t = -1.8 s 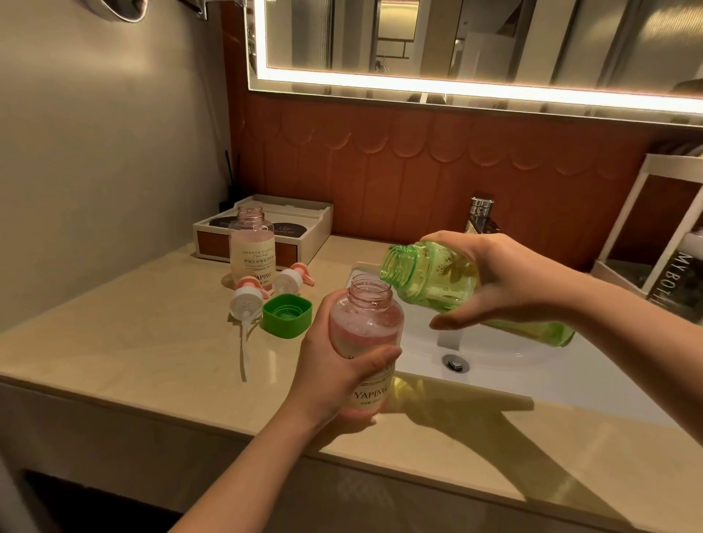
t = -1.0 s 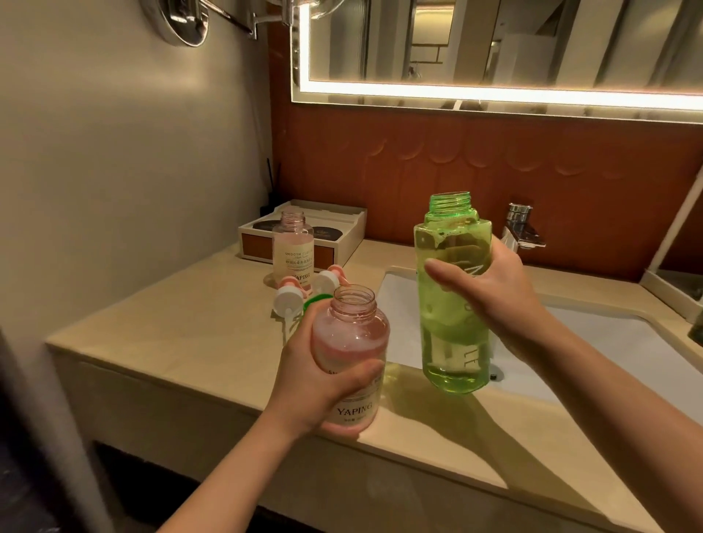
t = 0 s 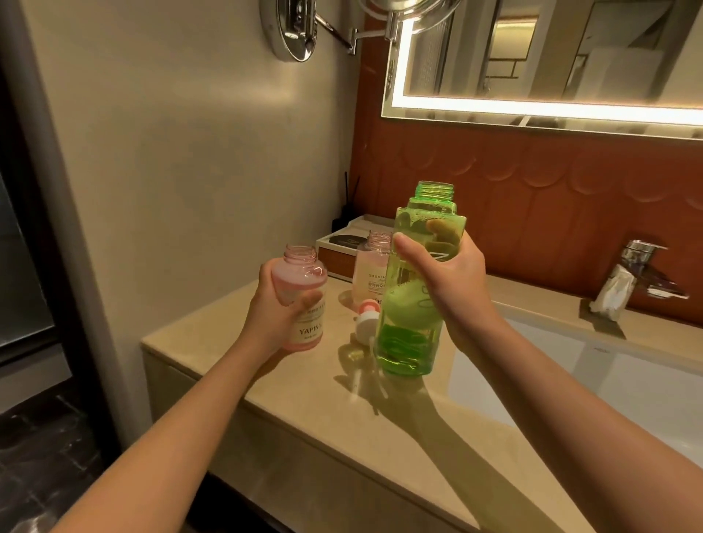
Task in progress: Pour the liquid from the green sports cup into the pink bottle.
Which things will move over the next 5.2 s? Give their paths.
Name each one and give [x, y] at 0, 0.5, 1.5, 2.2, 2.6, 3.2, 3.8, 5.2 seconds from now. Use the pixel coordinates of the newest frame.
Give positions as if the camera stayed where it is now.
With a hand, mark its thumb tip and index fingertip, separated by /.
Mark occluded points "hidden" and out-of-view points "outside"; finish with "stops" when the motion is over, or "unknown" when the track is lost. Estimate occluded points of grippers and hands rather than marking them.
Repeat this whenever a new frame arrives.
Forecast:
lime green sports bottle: [418, 286] [443, 282] [564, 301] [696, 382] outside [660, 379] [638, 353] [680, 335]
pink labeled bottle: [300, 300] [312, 276] stops
pale pink labeled bottle: [371, 274] [371, 274] [381, 261] [475, 338] [502, 410] stops
left hand: [324, 290]/[293, 257] [336, 254]/[275, 220] [407, 248]/[371, 222] [537, 334]/[475, 269] [571, 429]/[495, 341] [559, 423]/[487, 338] [563, 424]/[496, 338] [563, 425]/[494, 339]
right hand: [393, 235]/[417, 213] [423, 232]/[441, 208] [532, 253]/[552, 231] [643, 340]/[662, 295] [681, 425]/[701, 334] [589, 404]/[594, 299] [577, 390]/[574, 276] [591, 385]/[566, 264]

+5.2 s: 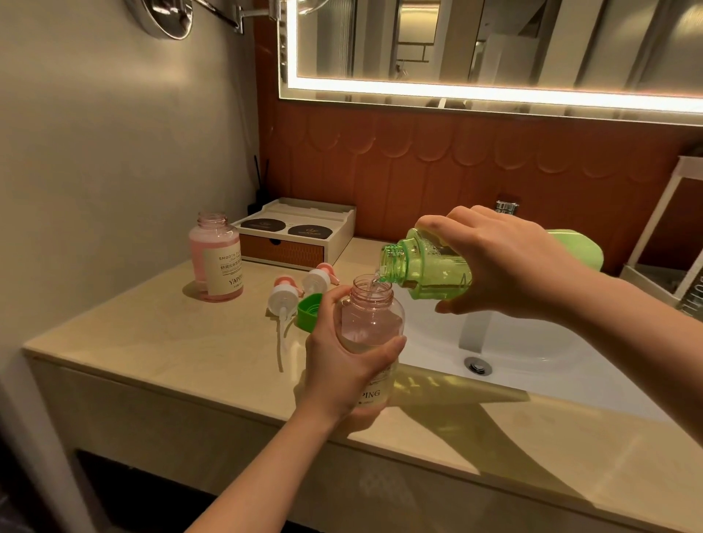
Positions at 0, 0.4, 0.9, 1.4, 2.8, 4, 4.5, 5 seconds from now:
lime green sports bottle: [483, 262] [487, 258] [487, 258] [487, 260] [489, 255] [491, 250] [492, 246] [495, 239]
right hand: [432, 311]/[409, 218] [435, 310]/[410, 215] [434, 312]/[408, 220] [434, 312]/[409, 220] [434, 311]/[404, 216] [435, 306]/[403, 212] [434, 307]/[402, 213] [437, 301]/[397, 209]

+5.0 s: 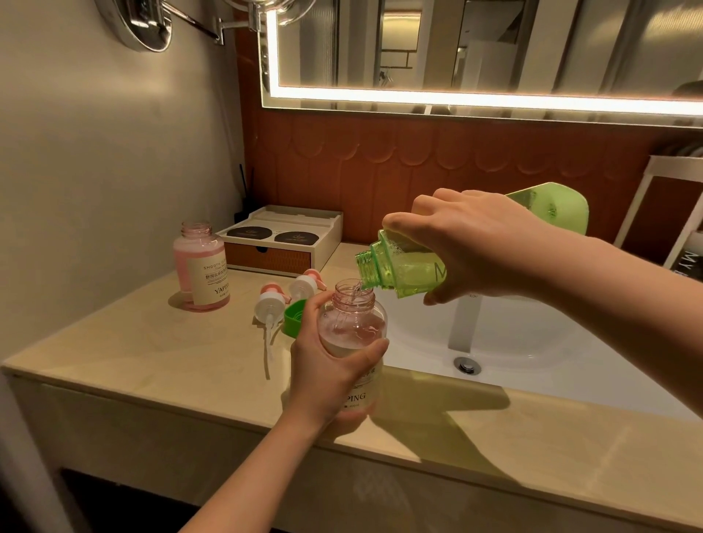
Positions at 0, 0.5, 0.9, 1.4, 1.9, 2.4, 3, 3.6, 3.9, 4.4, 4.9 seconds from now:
lime green sports bottle: [469, 241] [469, 222] [451, 206] [439, 190] [446, 242] [428, 282] [381, 292] [254, 249] [212, 264] [199, 264] [199, 267]
pale pink labeled bottle: [353, 348] [352, 349] [353, 349] [352, 350] [352, 349] [353, 350] [281, 310] [169, 300] [157, 297] [153, 287] [144, 278]
left hand: [389, 345]/[346, 293] [395, 344]/[346, 292] [391, 344]/[350, 291] [364, 314]/[343, 285] [388, 346]/[347, 294] [392, 347]/[345, 294] [318, 300]/[273, 253] [200, 287]/[160, 252] [183, 282]/[143, 253] [164, 270]/[135, 237] [165, 262]/[147, 233]
right hand: [416, 303]/[374, 215] [414, 294]/[359, 209] [403, 277]/[343, 217] [386, 242]/[330, 212] [412, 303]/[373, 218] [390, 321]/[384, 236] [359, 261]/[367, 224] [242, 213]/[267, 197] [198, 235]/[229, 215] [176, 256]/[217, 216] [267, 249]/[304, 215]

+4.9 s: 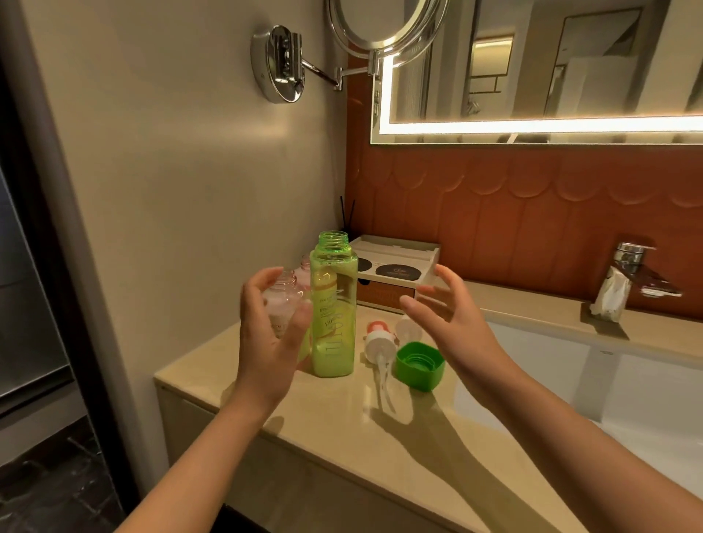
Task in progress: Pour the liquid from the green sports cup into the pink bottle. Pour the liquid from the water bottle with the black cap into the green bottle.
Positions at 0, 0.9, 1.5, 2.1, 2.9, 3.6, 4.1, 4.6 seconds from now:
left hand: [308, 303]/[287, 271] outside outside outside outside outside outside outside
right hand: [399, 292]/[429, 255] outside outside outside outside outside outside outside

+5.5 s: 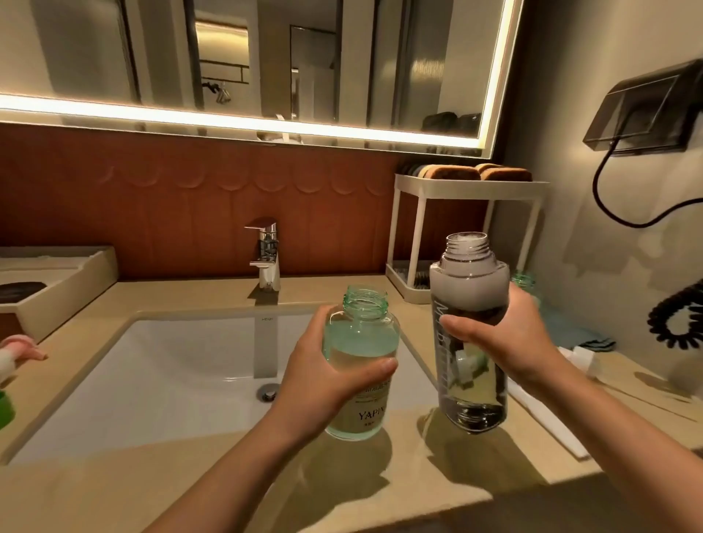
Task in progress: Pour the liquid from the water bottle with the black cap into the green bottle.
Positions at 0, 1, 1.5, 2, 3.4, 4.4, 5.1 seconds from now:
mint green labeled bottle: [359, 365] [380, 424] [380, 425] stops
clear gray water bottle: [470, 334] [491, 400] [496, 386] [499, 374] [497, 362] [499, 360] [502, 357]
left hand: [399, 370]/[368, 310] [421, 445]/[377, 364] [424, 445]/[378, 361] [422, 445]/[380, 365] [422, 442]/[381, 369] [424, 446]/[380, 367] [426, 451]/[381, 367]
right hand: [443, 326]/[451, 278] [438, 423]/[448, 344] [449, 414]/[442, 328] [451, 413]/[441, 331] [454, 409]/[436, 324] [455, 406]/[435, 314] [457, 406]/[436, 302]

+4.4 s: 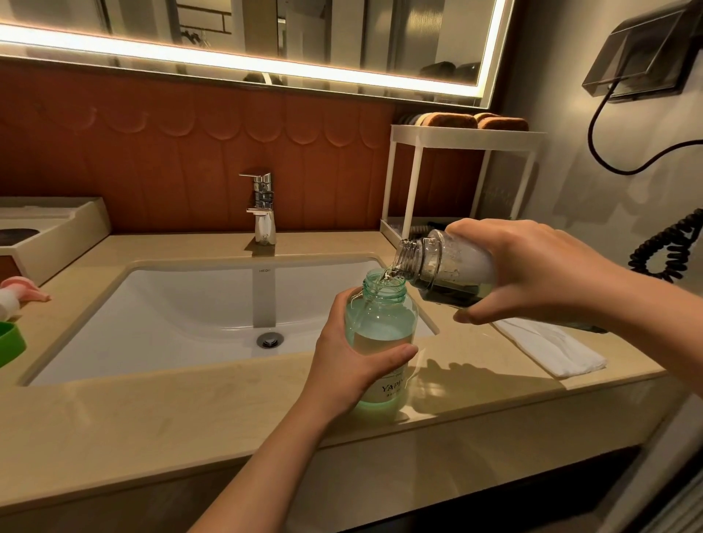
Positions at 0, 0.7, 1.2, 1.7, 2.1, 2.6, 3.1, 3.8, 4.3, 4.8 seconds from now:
clear gray water bottle: [491, 279] [494, 275] [495, 273] [498, 270] [499, 267] [500, 266] stops
right hand: [449, 319]/[433, 239] [451, 318]/[434, 228] [453, 316]/[434, 224] [453, 314]/[433, 227] [453, 313]/[430, 223] [454, 312]/[429, 218] stops

